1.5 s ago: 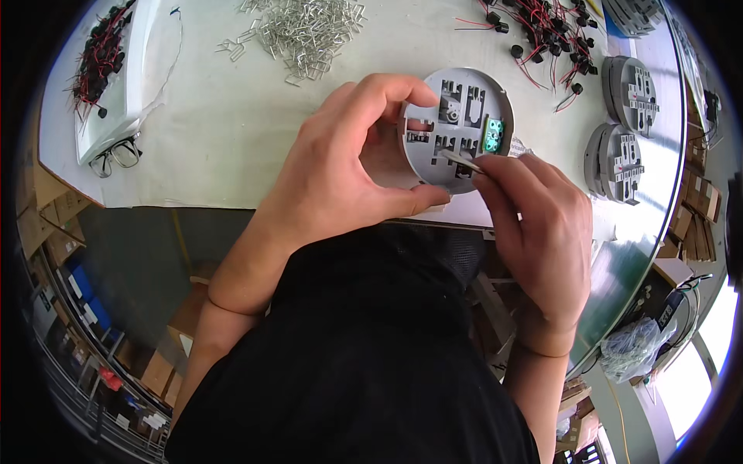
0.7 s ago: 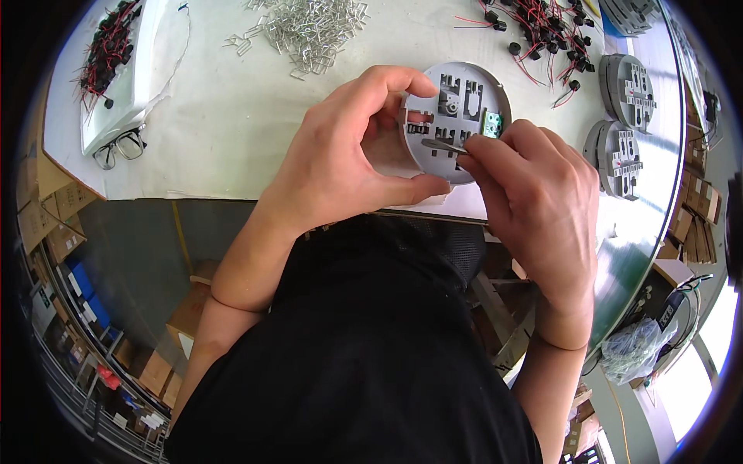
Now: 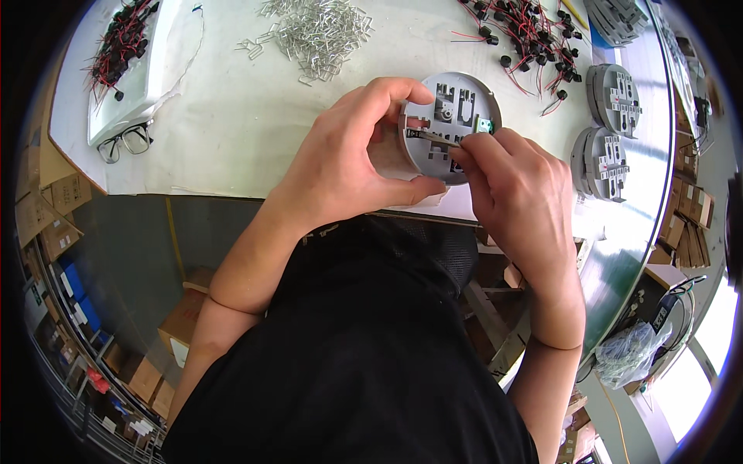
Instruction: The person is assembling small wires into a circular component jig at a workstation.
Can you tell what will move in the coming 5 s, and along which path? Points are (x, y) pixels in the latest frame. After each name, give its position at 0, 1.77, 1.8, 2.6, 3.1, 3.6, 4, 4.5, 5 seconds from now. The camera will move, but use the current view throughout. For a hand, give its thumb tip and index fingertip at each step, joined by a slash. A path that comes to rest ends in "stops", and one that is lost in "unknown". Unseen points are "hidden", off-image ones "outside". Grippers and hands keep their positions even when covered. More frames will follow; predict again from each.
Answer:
round gray plastic base: (450, 128) (451, 128) (450, 127) (450, 135) (684, 180) (657, 270) stops
round gray plastic base: (608, 165) (608, 165) (608, 165) (608, 165) (608, 165) (608, 165) (608, 165) (539, 159) (432, 142)
thin metal hand tool: (448, 143) (443, 137) (441, 137) hidden hidden hidden hidden hidden (552, 90)
small green terminal block: (484, 126) hidden hidden hidden (433, 101) (422, 108) (415, 112) (418, 87) (422, 73)
left hand: (431, 190)/(428, 98) (437, 182)/(430, 97) (437, 183)/(429, 96) (407, 156)/(425, 85) (447, 116)/(464, 83) (408, 136)/(419, 123) (417, 141)/(430, 123) (434, 167)/(446, 105) (428, 187)/(453, 72)
right hand: (463, 155)/(474, 156) (466, 147)/(476, 150) (470, 150)/(476, 151) (431, 180)/(443, 144) (690, 167)/(688, 160) (629, 177)/(616, 198) (626, 185)/(618, 202) (577, 175)/(569, 192) (540, 91)/(554, 93)

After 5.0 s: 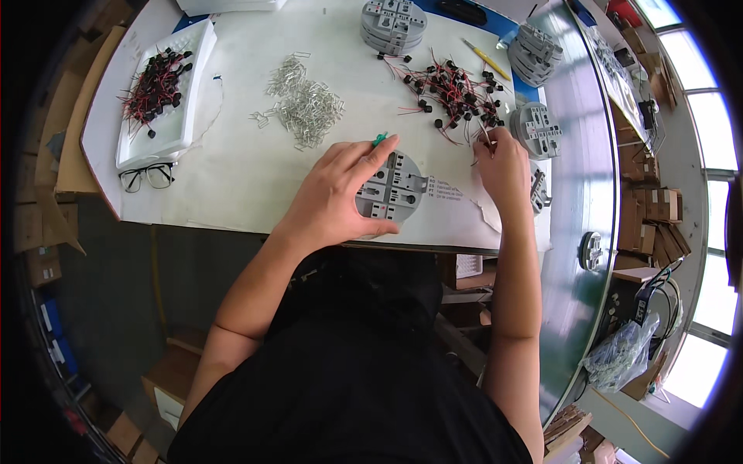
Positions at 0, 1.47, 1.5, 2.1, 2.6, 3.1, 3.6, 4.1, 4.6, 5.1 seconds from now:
thin metal hand tool: (486, 138) (465, 220) (463, 221) (462, 210) (461, 199) (426, 136) (399, 95) (408, 105) (427, 107) (438, 116)
small green terminal block: (380, 139) (370, 196) (372, 193) (392, 143) (393, 144) (396, 154) (389, 153) (387, 156) (336, 123) (365, 141)
black buzzer with red wires: hidden (424, 204) (423, 206) (413, 197) (406, 194) hidden hidden hidden (400, 200) (400, 201)
left hand: (390, 224)/(400, 136) (392, 202)/(384, 200) (392, 204)/(383, 202) (399, 191)/(405, 146) (402, 193)/(405, 146) (409, 207)/(404, 156) (402, 205)/(393, 157) (400, 207)/(397, 158) (355, 170)/(350, 124) (387, 208)/(378, 143)
right hand: (476, 140)/(489, 139) (424, 210)/(424, 193) (425, 211)/(424, 194) (421, 210)/(417, 201) (486, 168)/(445, 197) (371, 97)/(374, 91) (373, 112)/(379, 107) (394, 121)/(402, 118) (399, 130)/(397, 121) (404, 136)/(412, 136)

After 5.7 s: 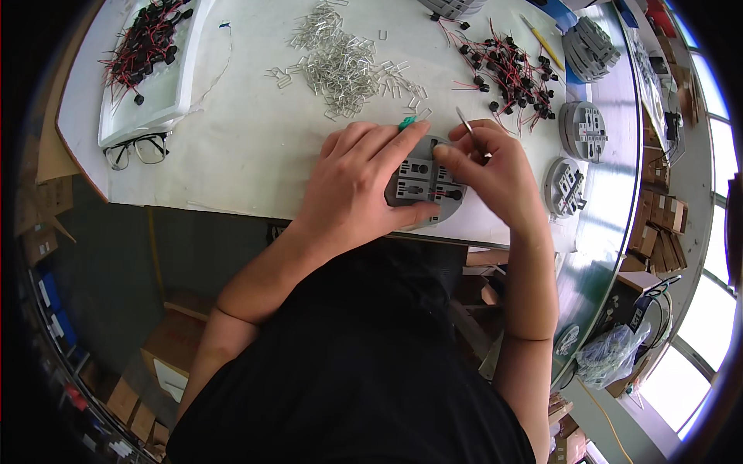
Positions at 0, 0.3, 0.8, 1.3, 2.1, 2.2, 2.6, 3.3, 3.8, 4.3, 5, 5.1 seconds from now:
round gray plastic base: (425, 182) (424, 183) (424, 182) (424, 182) (434, 171) (433, 171) (434, 170) (434, 171) (432, 173) (434, 174) (634, 194) (612, 209)
thin metal hand tool: (471, 132) (477, 124) (482, 123) (494, 119) (443, 178) (437, 180) (430, 176) (430, 175) (424, 172) (426, 172) (649, 218) (644, 212)
small green terminal block: (406, 123) (407, 118) (433, 145) (436, 151) (458, 174) (457, 173) hidden hidden hidden hidden hidden hidden
left hand: (426, 205)/(425, 122) (421, 193)/(425, 120) (431, 157)/(437, 140) (434, 180)/(446, 130) (408, 219)/(417, 126) (412, 219)/(416, 125) (415, 215)/(419, 127) (417, 215)/(420, 129) (417, 218)/(417, 131) (415, 216)/(417, 130) (368, 155)/(383, 148) (372, 154)/(385, 147)
right hand: (443, 150)/(459, 156) (451, 135)/(453, 146) (467, 123)/(454, 142) (494, 119)/(467, 134) (450, 183)/(472, 203) (446, 183)/(470, 207) (441, 180)/(463, 203) (438, 178)/(457, 197) (434, 179)/(461, 197) (435, 176)/(459, 197) (643, 201)/(637, 208) (618, 216)/(618, 230)

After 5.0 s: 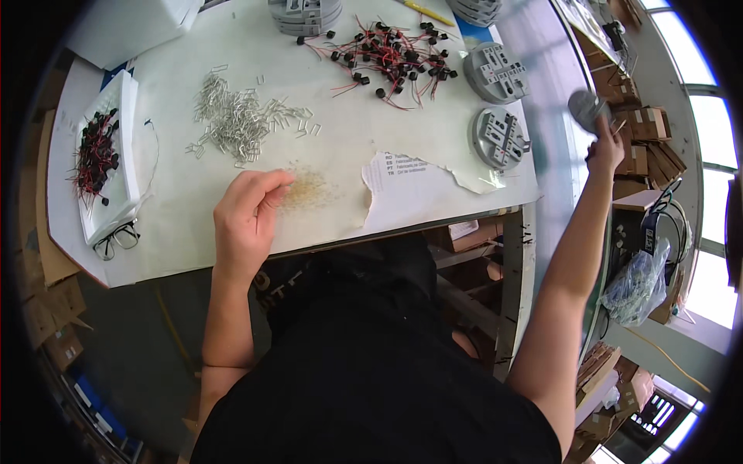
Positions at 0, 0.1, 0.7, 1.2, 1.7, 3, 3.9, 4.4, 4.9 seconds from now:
round gray plastic base: (589, 111) (577, 138) (547, 151) stops
round gray plastic base: (499, 139) (499, 139) (384, 176) (313, 192) (316, 190) (312, 190) (322, 189) stops
thin metal hand tool: (616, 129) (607, 125) (499, 102) (325, 107) (339, 94) (346, 112) (376, 67) (402, 160) (395, 167)
small green terminal block: hidden hidden (289, 154) (285, 153) hidden (293, 159) (322, 159) stops
black buzzer with red wires: hidden hidden hidden hidden hidden (353, 78) (361, 78) (364, 167) (347, 195)
left hand: (282, 186)/(289, 176) (285, 184)/(290, 174) (330, 219)/(305, 154) (320, 229)/(295, 148) (323, 227)/(296, 147) (318, 215)/(294, 142) (323, 174)/(323, 139) (346, 181)/(339, 148) (329, 211)/(322, 205)
right hand: (601, 114)/(601, 125) (587, 143)/(594, 157) (419, 174)/(429, 183) (330, 132)/(333, 122) (341, 127)/(347, 118) (327, 140)/(344, 147) (375, 79)/(381, 66) (371, 172)/(380, 156) (364, 199)/(357, 181)

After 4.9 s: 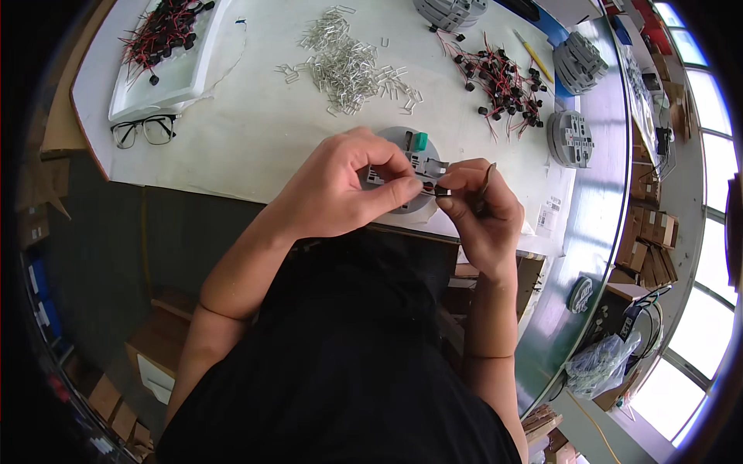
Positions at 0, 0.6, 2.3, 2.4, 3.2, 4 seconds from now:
thin metal hand tool: (484, 186) (474, 199) (484, 208) (483, 207) (546, 174) (425, 177)
small green terminal block: (419, 142) (419, 142) (419, 142) (419, 142) (420, 143) (439, 170)
left hand: (415, 198)/(406, 189) (413, 195)/(404, 189) (407, 180)/(403, 166) (407, 180)/(403, 166) (408, 195)/(447, 140) (397, 216)/(403, 125)
right hand: (440, 200)/(446, 182) (437, 209)/(442, 189) (488, 184)/(445, 192) (487, 186)/(445, 193) (593, 169)/(538, 185) (431, 181)/(454, 199)

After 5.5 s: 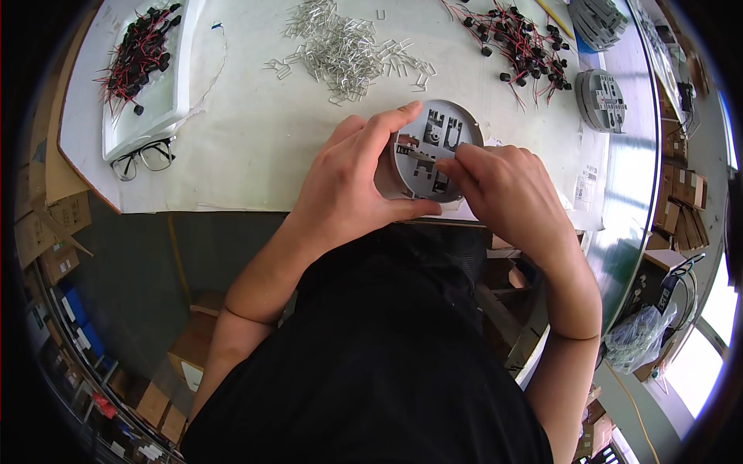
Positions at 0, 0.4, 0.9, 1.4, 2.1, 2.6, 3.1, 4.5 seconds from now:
round gray plastic base: (438, 151) (437, 151) (438, 152) (440, 149) (437, 151) (450, 153) (636, 176) (636, 176)
round gray plastic base: (606, 101) (606, 101) (606, 101) (606, 101) (606, 101) (606, 101) (606, 101) (431, 152)
thin metal hand tool: (437, 161) (433, 158) (437, 159) (426, 153) (431, 155) hidden hidden (497, 62)
small green terminal block: hidden hidden hidden hidden hidden hidden (391, 139) (414, 107)
left hand: (428, 205)/(418, 105) (428, 205)/(419, 105) (428, 203)/(421, 108) (429, 204)/(426, 106) (434, 200)/(420, 104) (388, 153)/(403, 126) (391, 148)/(407, 129) (422, 193)/(427, 110)
right hand: (447, 167)/(472, 177) (443, 165)/(469, 175) (446, 165)/(472, 175) (436, 165)/(465, 175) (442, 164)/(475, 176) (474, 177)/(502, 156) (636, 158)/(632, 173) (466, 86)/(473, 87)

